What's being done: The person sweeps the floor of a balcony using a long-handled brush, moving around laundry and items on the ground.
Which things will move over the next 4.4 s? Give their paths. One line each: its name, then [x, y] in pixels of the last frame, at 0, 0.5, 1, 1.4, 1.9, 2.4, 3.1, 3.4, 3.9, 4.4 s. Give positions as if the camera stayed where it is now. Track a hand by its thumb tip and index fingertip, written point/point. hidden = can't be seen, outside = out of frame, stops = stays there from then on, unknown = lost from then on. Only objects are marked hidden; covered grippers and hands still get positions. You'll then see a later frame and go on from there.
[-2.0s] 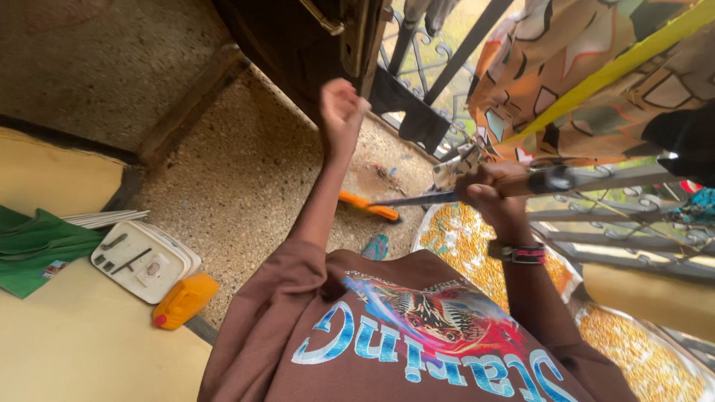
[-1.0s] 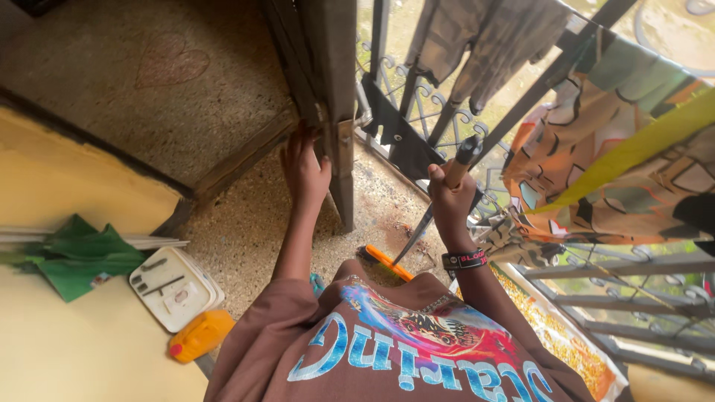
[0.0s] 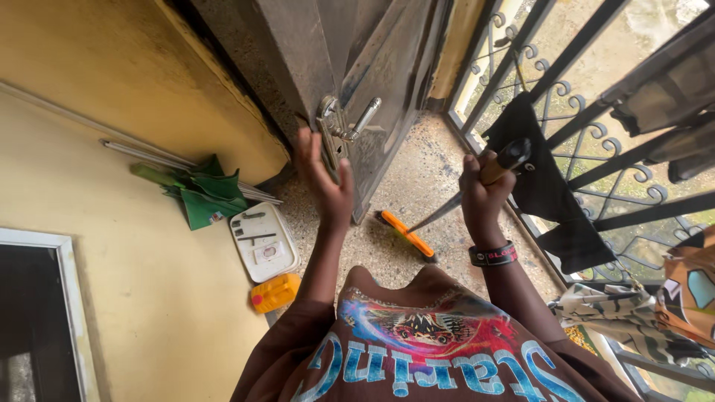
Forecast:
long-handled broom with orange head: [442, 210] [399, 202] [378, 199] [388, 211] [387, 213] [385, 231] [390, 234] [376, 218] [367, 218] [362, 188]
dark metal door: [357, 78] [362, 72] [384, 60] [401, 55] [412, 55] [405, 75] [415, 77] [400, 65] outside outside
left hand: [341, 155]/[309, 133] [347, 109]/[328, 119] [312, 105]/[307, 122] [304, 100]/[300, 113] [313, 92]/[302, 112] [288, 56]/[262, 19] [298, 34]/outside [276, 32]/outside [260, 93]/[249, 87] [360, 210]/[361, 175]
right hand: [466, 156]/[467, 174] [390, 149]/[397, 163] [354, 142]/[364, 155] [353, 150]/[360, 160] [346, 143]/[355, 153] [335, 147]/[344, 157] [342, 150]/[350, 159] [342, 153]/[349, 161] [347, 163]/[356, 175] [364, 144]/[372, 158]

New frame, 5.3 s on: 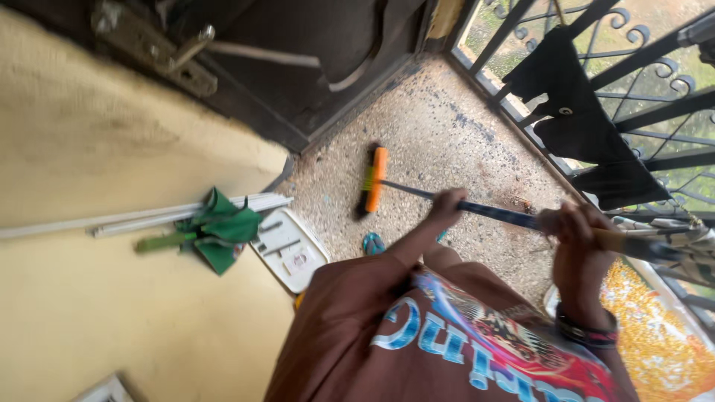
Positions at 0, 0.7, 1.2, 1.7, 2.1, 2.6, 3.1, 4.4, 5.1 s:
long-handled broom with orange head: [469, 208] [451, 140] [499, 138] [494, 130] [559, 216] [538, 284] [542, 248] [615, 339] [592, 248]
left hand: [467, 198]/[464, 201] [440, 142]/[443, 127] [479, 155]/[482, 158] [470, 142]/[478, 140] [529, 217]/[535, 220] [500, 283]/[503, 287] [505, 246]/[507, 248] [567, 314]/[574, 318] [553, 234]/[558, 239]
right hand: [567, 204]/[573, 234] [549, 152]/[542, 165] [613, 176]/[588, 188] [594, 159]/[573, 172] [687, 320]/[657, 324] [660, 349]/[645, 360] [620, 331]/[601, 334] outside [699, 340]/[681, 345]

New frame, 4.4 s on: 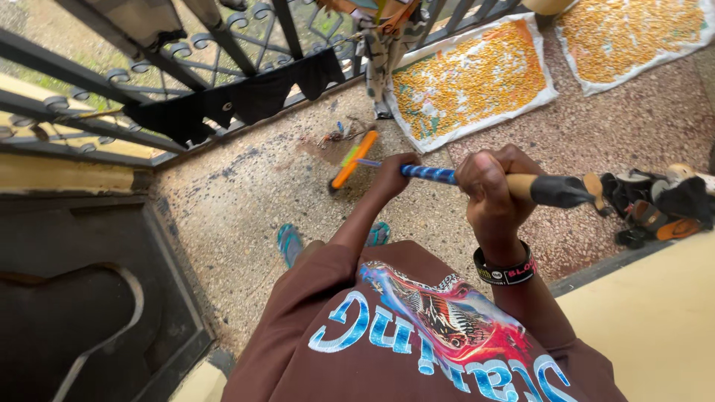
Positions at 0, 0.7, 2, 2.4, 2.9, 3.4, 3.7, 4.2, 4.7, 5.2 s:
long-handled broom with orange head: [411, 171] [328, 146] [259, 171] [235, 173] [216, 203] [196, 185] [188, 191] [181, 189] [178, 208] [189, 225]
left hand: [411, 171]/[417, 167] [337, 148]/[342, 145] [287, 173]/[294, 169] [270, 170]/[274, 170] [268, 188]/[265, 186] [241, 174]/[245, 169] [236, 178]/[234, 172] [227, 169]/[226, 168] [243, 183]/[233, 195] [248, 201]/[240, 210]
right hand: [480, 162]/[485, 178] [385, 138]/[391, 151] [253, 200]/[266, 213] [197, 212]/[219, 224] [153, 273]/[182, 277] [142, 262]/[166, 261] [143, 278]/[169, 276] [144, 265]/[167, 262] [92, 283]/[137, 285] [110, 282]/[154, 275]

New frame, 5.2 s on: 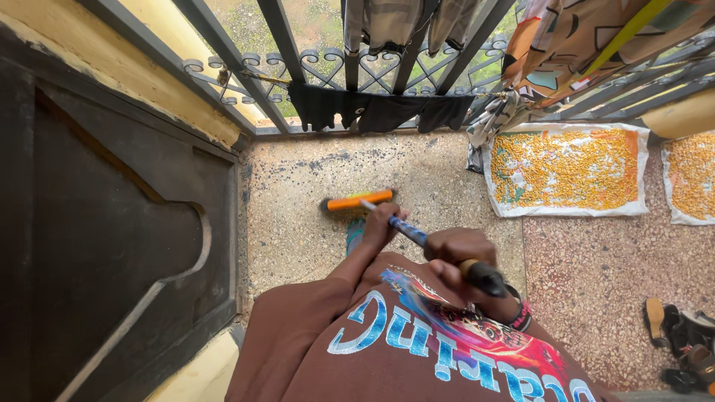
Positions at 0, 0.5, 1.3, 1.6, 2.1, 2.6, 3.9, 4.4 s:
long-handled broom with orange head: [397, 223] [458, 232] [530, 269] [571, 267] [596, 271] [671, 244] [687, 194] [675, 206]
left hand: [407, 213]/[395, 218] [466, 234]/[454, 231] [499, 262]/[495, 259] [534, 251]/[519, 249] [550, 267]/[545, 262] [607, 244]/[602, 243] [621, 198]/[617, 199] [617, 208]/[611, 208]
right hand: [426, 263]/[453, 267] [584, 320]/[581, 316] [658, 361]/[646, 359] outside outside outside outside outside

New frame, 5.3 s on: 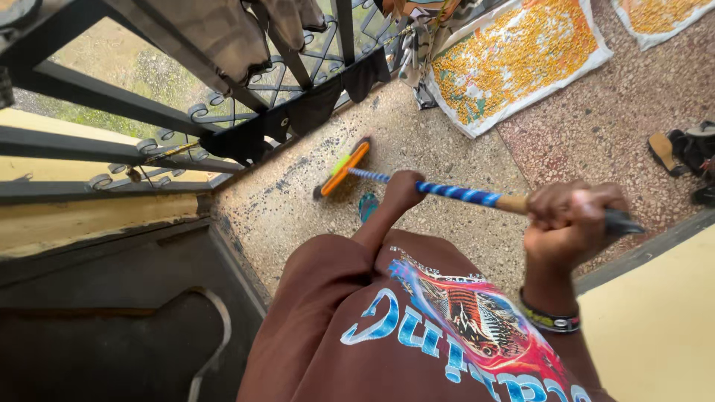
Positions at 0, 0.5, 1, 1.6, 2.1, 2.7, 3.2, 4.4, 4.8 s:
long-handled broom with orange head: [425, 188] [351, 215] [325, 233] [357, 241] [327, 224] [320, 221] [310, 231] [228, 267] [189, 241]
left hand: [422, 189]/[420, 188] [355, 205]/[351, 205] [327, 218]/[329, 217] [365, 229]/[363, 229] [338, 209]/[333, 212] [332, 206]/[329, 205] [329, 211]/[325, 202] [276, 256]/[271, 241] [239, 210]/[241, 203]
right hand: [582, 200]/[582, 212] [439, 274]/[437, 281] [401, 278]/[401, 285] [458, 294]/[460, 306] [412, 296]/[414, 303] [375, 289]/[376, 294] [351, 313]/[357, 321] [241, 235]/[262, 242] [126, 265]/[147, 273]

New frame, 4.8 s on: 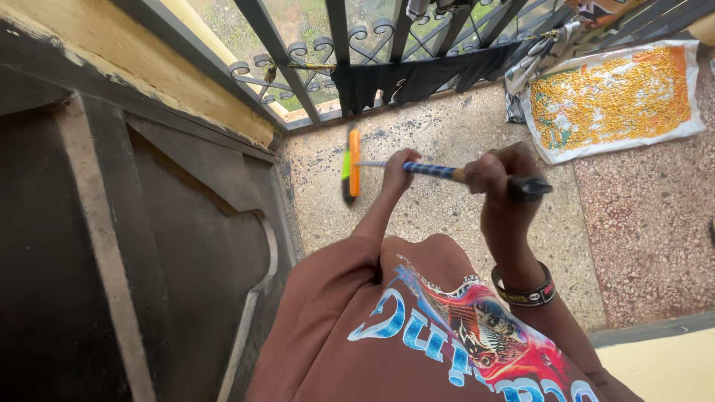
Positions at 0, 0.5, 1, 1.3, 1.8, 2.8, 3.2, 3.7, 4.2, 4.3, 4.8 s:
long-handled broom with orange head: [411, 168] [377, 182] [436, 164] [432, 165] [502, 157] [439, 168] [424, 178] [452, 169] [512, 176] [506, 168] [558, 167]
left hand: [408, 162]/[416, 156] [379, 179]/[383, 172] [423, 162]/[422, 160] [420, 165]/[421, 162] [486, 161]/[482, 159] [457, 181]/[446, 177] [441, 176]/[431, 178] [451, 151]/[442, 165] [504, 171]/[499, 170] [499, 156]/[489, 163] [554, 159]/[531, 167]
right hand: [495, 156]/[499, 171] [524, 138]/[523, 151] [614, 129]/[615, 141] [571, 154]/[574, 162] outside [508, 138]/[516, 152] [429, 150]/[447, 158] [480, 188]/[491, 188] [565, 188]/[578, 185] [557, 196]/[571, 192] [658, 191]/[674, 191]

